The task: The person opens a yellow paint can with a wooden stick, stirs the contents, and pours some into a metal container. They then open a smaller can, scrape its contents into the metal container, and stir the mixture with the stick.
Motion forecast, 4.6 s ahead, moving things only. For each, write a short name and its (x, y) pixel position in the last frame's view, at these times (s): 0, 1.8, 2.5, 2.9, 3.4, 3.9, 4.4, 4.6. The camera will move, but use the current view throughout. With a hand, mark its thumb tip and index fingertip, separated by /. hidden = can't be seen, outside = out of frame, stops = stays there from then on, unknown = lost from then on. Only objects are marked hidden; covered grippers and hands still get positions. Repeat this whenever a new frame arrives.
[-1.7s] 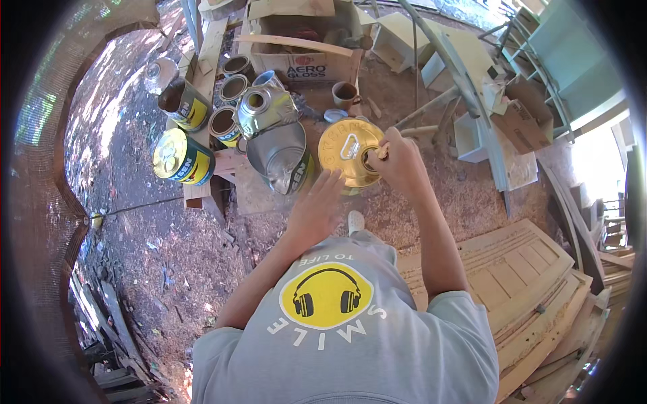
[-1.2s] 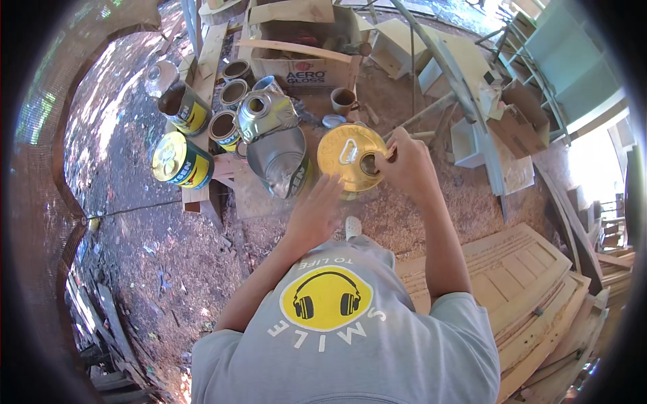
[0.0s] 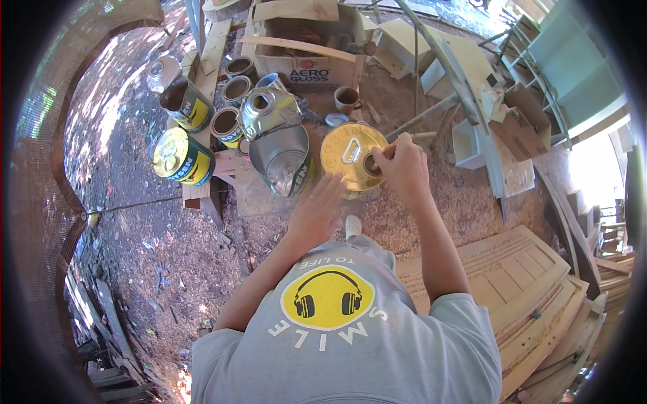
wooden stirring stick: (382, 158) (381, 154) (402, 141) (428, 132) (433, 138) (425, 140) (386, 160) (385, 162)
right hand: (375, 151)/(393, 151) (381, 147)/(386, 139) (397, 111)/(426, 121) (433, 100)/(459, 116) (438, 107)/(464, 122) (427, 113)/(451, 125) (381, 155)/(391, 154) (381, 159)/(388, 156)

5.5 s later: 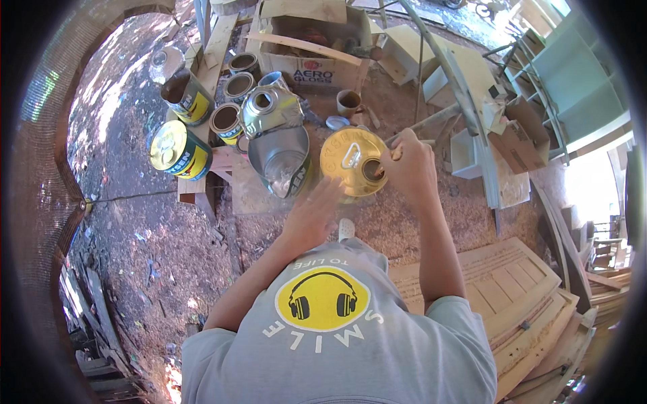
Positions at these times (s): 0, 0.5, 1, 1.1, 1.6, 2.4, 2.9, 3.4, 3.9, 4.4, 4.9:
wooden stirring stick: (388, 161) (384, 167) (378, 161) (378, 161) (392, 159) (375, 164) (390, 161) (388, 168) (382, 166) (393, 164) (383, 163)
right hand: (388, 151)/(397, 148) (384, 162)/(386, 162) (382, 150)/(384, 147) (381, 150)/(384, 147) (394, 148)/(398, 147) (383, 152)/(388, 150) (391, 150)/(396, 149) (388, 161)/(390, 162) (385, 155)/(391, 152) (401, 155)/(405, 155) (385, 156)/(389, 154)

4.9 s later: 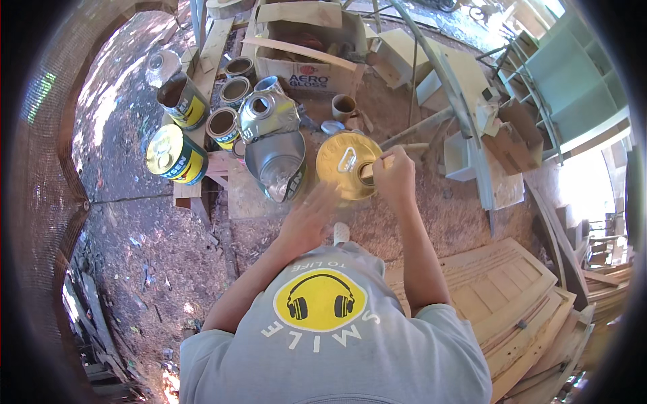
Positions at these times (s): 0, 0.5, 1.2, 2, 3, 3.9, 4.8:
wooden stirring stick: (378, 167) (383, 164) (433, 162) (438, 172) (445, 170) (301, 151) (301, 151)
left hand: (331, 231)/(335, 191) (330, 230)/(336, 190) (328, 228)/(336, 188) (319, 206)/(314, 196) (279, 181)/(280, 199) (285, 187)/(279, 202) (353, 155)/(347, 150)
right hand: (380, 159)/(384, 157) (391, 149)/(394, 147) (466, 147)/(468, 151) (470, 159)/(474, 164) (482, 161)/(485, 162) (375, 113)/(377, 112) (393, 163)/(389, 167)

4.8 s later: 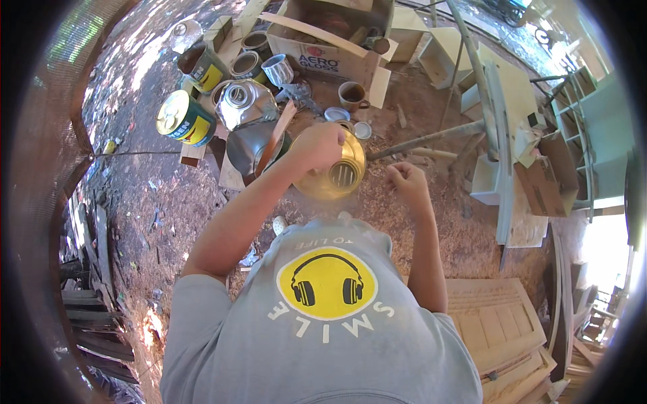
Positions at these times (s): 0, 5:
yellow paint can with gold top: (331, 168) (277, 174)
left hand: (341, 149)/(338, 142) (291, 169)/(300, 159)

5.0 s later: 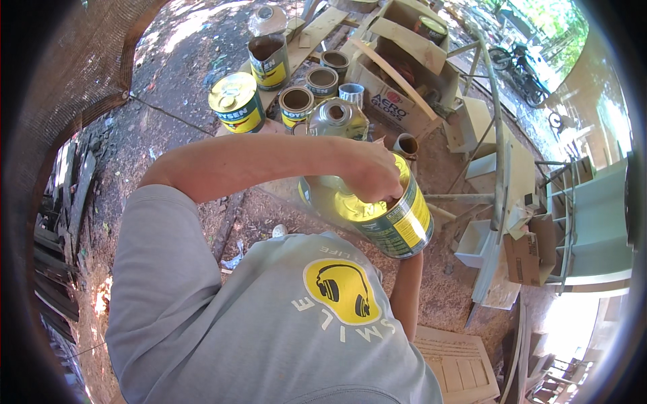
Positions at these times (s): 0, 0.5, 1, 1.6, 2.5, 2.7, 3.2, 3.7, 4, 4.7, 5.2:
yellow paint can with gold top: (382, 205) (382, 208) (384, 206) (382, 205) (394, 197) stops
small round metal cap: hidden hidden hidden (405, 177) (405, 177) (405, 177) (405, 177) (405, 177) (405, 177) (409, 184) (412, 189)
left hand: (370, 200)/(377, 193) (389, 204)/(383, 199) (398, 208)/(394, 204) (397, 213)/(396, 204) (367, 236)/(369, 231) (347, 236)/(348, 233) (326, 243)/(324, 242) (362, 225)/(365, 221) (378, 211)/(385, 206) (380, 207)/(381, 204) (407, 222)/(405, 218)

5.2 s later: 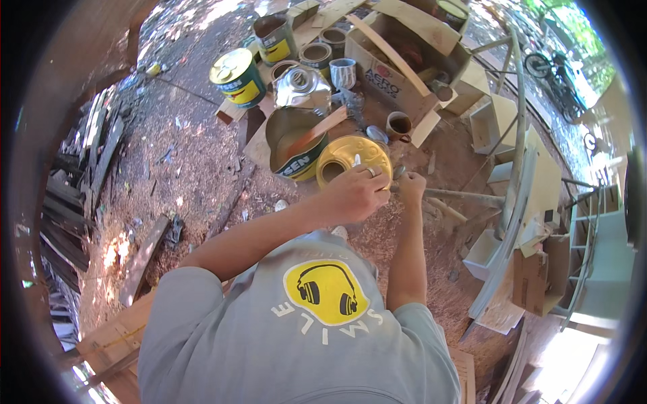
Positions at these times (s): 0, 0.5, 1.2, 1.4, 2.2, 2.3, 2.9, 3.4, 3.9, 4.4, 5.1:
small round metal cap: (400, 173) (409, 175) (391, 196) (394, 201) (369, 185) (362, 183) (360, 190) (324, 165) (334, 174) stops
left hand: (375, 204)/(373, 199) (378, 205)/(383, 159) (363, 203)/(396, 173) (364, 200)/(401, 184) (349, 192)/(374, 169) (342, 189)/(367, 167) (343, 200)/(365, 171) (320, 182)/(327, 144) (328, 185)/(335, 160) (344, 200)/(338, 187) (354, 188)/(353, 188)
right hand: (405, 174)/(404, 178) (425, 193)/(415, 191) (395, 230)/(407, 204) (381, 239)/(392, 208) (412, 216)/(428, 192) (390, 222)/(400, 194) (393, 209)/(408, 186) (369, 207)/(359, 218) (387, 210)/(376, 214) (390, 193)/(385, 193) (374, 211)/(367, 212)

